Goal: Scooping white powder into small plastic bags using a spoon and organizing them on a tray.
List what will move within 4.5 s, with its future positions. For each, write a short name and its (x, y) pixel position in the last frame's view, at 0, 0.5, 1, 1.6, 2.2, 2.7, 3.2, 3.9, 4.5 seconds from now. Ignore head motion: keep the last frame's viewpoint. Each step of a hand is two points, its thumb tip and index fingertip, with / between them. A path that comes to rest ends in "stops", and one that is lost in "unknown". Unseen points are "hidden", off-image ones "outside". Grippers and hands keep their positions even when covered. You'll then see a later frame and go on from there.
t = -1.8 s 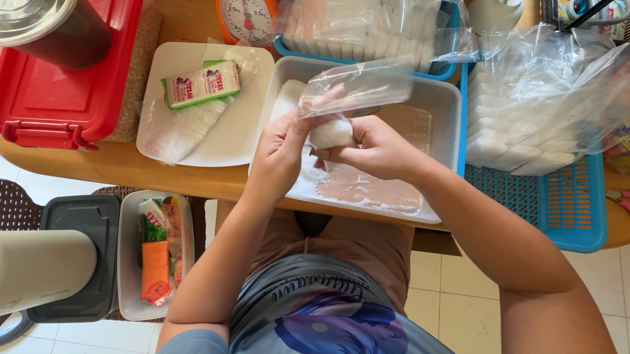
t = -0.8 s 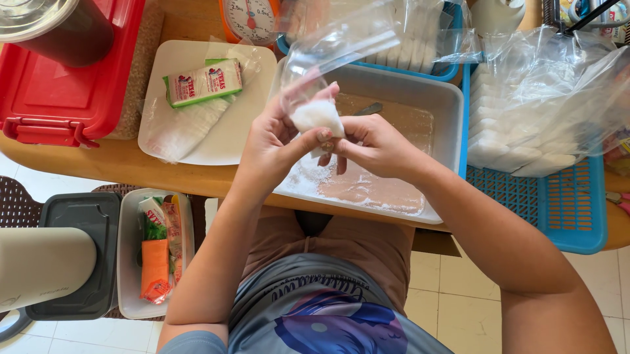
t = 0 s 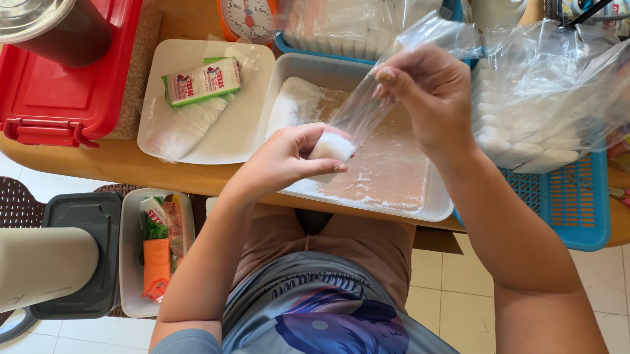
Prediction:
small clear plastic bag of white powder: (349, 128) (319, 117) (262, 154) (263, 158) (268, 155) (271, 153) (272, 152) (255, 152) (306, 128)
left hand: (345, 170)/(350, 147) (301, 155)/(301, 140) (237, 162)/(229, 168) (233, 166)/(213, 162) (234, 150)/(211, 152) (225, 139)/(210, 150) (200, 138)/(206, 158) (214, 158)/(174, 166) (316, 138)/(322, 139)
right hand: (382, 74)/(386, 71) (377, 90)/(375, 77) (333, 142)/(321, 117) (321, 158)/(326, 157) (319, 159)/(324, 156) (318, 159)/(325, 157) (314, 158)/(321, 159) (316, 151)/(315, 147) (396, 85)/(344, 70)

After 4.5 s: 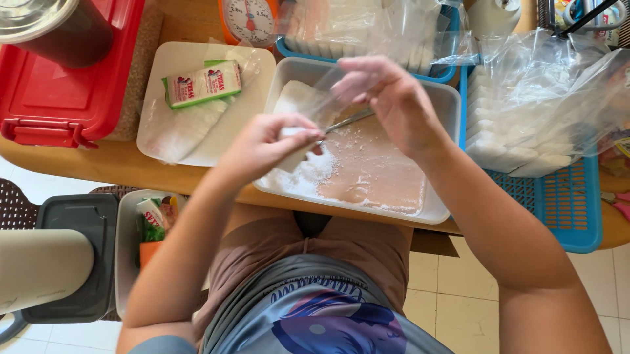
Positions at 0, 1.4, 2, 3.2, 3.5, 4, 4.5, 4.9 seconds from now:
small clear plastic bag of white powder: (307, 128) (320, 108) (327, 119) (315, 122) (326, 123) (314, 117) (318, 120) (336, 117)
left hand: (316, 138)/(322, 139) (286, 75)/(318, 45) (312, 89)/(346, 60) (281, 77)/(330, 56) (294, 81)/(341, 61) (272, 72)/(320, 47) (281, 77)/(330, 57) (305, 95)/(347, 65)
right hand: (397, 85)/(345, 70) (330, 148)/(331, 144) (322, 146)/(314, 149) (327, 141)/(325, 152) (318, 167)/(310, 165) (322, 162)/(308, 172) (322, 155)/(315, 165) (323, 152)/(312, 151)

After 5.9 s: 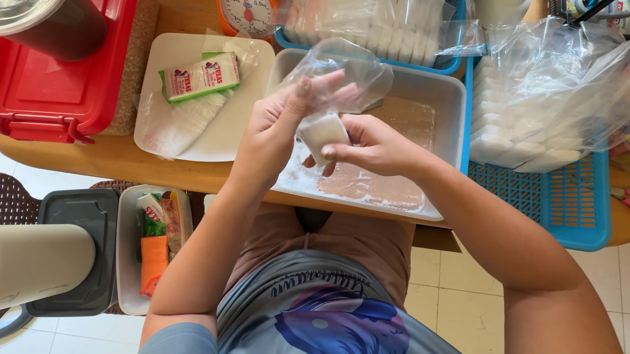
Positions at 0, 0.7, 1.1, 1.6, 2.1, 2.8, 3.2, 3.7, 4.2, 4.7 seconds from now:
small clear plastic bag of white powder: (325, 118) (320, 120) (321, 113) (323, 116) (331, 118) (347, 122) (356, 120) (531, 144) (517, 134) (506, 139)
left hand: (308, 83)/(345, 76) (291, 68)/(339, 59) (288, 64)/(338, 54) (299, 77)/(342, 55) (310, 93)/(354, 68) (335, 137)/(335, 90) (340, 160)/(334, 154) (342, 163)/(341, 125) (342, 163)/(344, 135) (342, 166)/(345, 139)
right hand: (323, 152)/(310, 151) (324, 156)/(314, 153) (324, 154)/(321, 157) (319, 159)/(308, 141) (323, 153)/(310, 153) (334, 106)/(327, 115) (371, 77)/(347, 73) (583, 93)/(560, 83) (549, 112)/(529, 112) (544, 102)/(527, 103)

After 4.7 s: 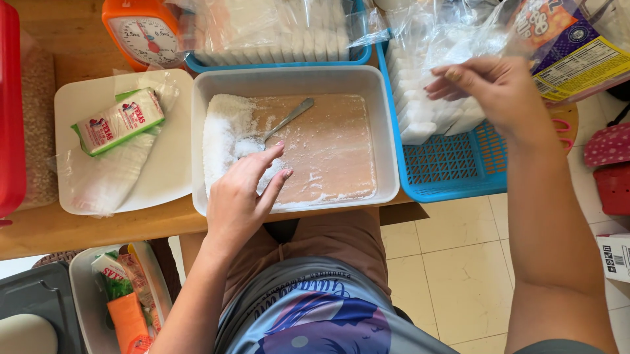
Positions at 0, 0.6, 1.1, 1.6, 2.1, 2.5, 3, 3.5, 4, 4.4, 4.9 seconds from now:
metal spoon: (282, 124) (282, 124) (262, 133) (254, 136) (255, 138) (269, 122) stops
small clear plastic bag: hidden hidden hidden (111, 173) (92, 169) (185, 166) (230, 155) (237, 144) (230, 195) (202, 155) (220, 141)
small clear plastic bag: hidden hidden hidden hidden hidden hidden hidden (236, 124) (69, 110) (96, 151) (113, 164)
left hand: (286, 173)/(282, 147) (261, 173)/(257, 143) (119, 165)/(101, 157) (92, 156)/(82, 160) (63, 135)/(67, 138) (171, 147)/(184, 154) (212, 159)/(215, 147) (240, 164)/(242, 162) (147, 136)/(156, 126) (128, 132)/(121, 136) (151, 153)/(104, 128)
right hand: (446, 70)/(434, 73) (354, 11)/outside (288, 121)/(282, 112) (280, 131)/(275, 120) (276, 134)/(273, 120) (254, 169)/(247, 156) (248, 157)/(238, 153) (247, 144)/(236, 134) (246, 216)/(244, 204) (253, 156)/(255, 155) (262, 142)/(261, 146)

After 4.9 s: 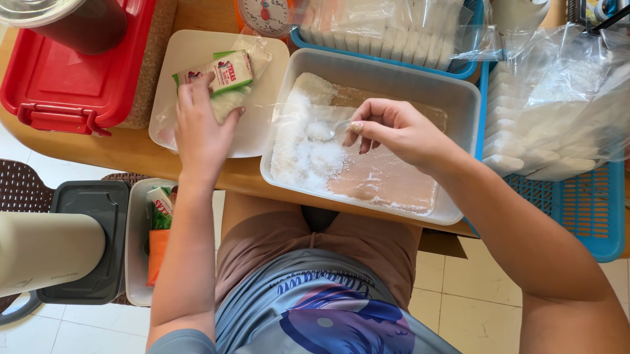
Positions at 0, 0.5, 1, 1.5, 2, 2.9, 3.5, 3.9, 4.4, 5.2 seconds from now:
metal spoon: (340, 124) (340, 124) (340, 124) (340, 124) (340, 124) (348, 129) (347, 124) (356, 113) (383, 103) (366, 112)
small clear plastic bag: (313, 116) (326, 140) (322, 138) (323, 139) (318, 139) (205, 99) (300, 107) stops
left hand: (239, 110)/(211, 76) (348, 157)/(334, 118) (312, 142)/(316, 121) (323, 160)/(324, 128) (313, 139)/(306, 134) (193, 55)/(187, 56) (302, 94)/(301, 92) (305, 93)/(303, 94) (303, 98)/(303, 97) (301, 100)/(303, 101)
right hand: (352, 128)/(348, 132) (334, 141)/(337, 145) (329, 150)/(332, 148) (328, 145)/(329, 150) (327, 141)/(328, 149) (374, 128)/(373, 126) (374, 131)/(375, 128) (372, 108)/(371, 93) (405, 69)/(395, 83) (389, 82)/(381, 94)

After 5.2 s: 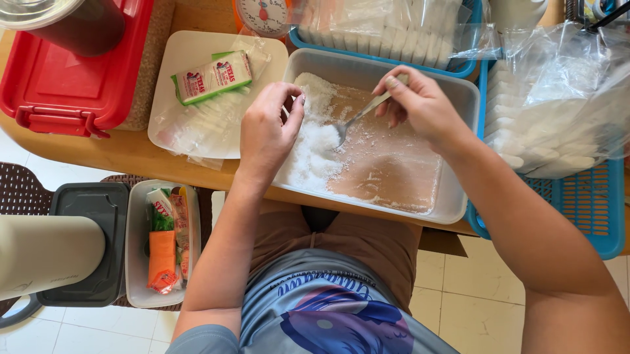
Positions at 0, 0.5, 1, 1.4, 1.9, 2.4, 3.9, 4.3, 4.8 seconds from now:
metal spoon: (364, 112) (374, 86) (368, 87) (352, 101) (342, 114) (311, 114) (356, 108) (372, 92) (366, 93)
left hand: (299, 100)/(301, 101) (300, 102)/(301, 104) (297, 98)/(300, 98) (294, 95)/(297, 95) (303, 95)/(306, 97) (280, 87)/(285, 87) (296, 93)/(297, 95) stops
right hand: (387, 81)/(379, 93) (426, 53)/(417, 65) (413, 66)/(401, 73) (382, 94)/(378, 95) (356, 126)/(358, 120) (338, 132)/(324, 130) (389, 82)/(375, 89) (424, 54)/(413, 67) (407, 76)/(397, 82)

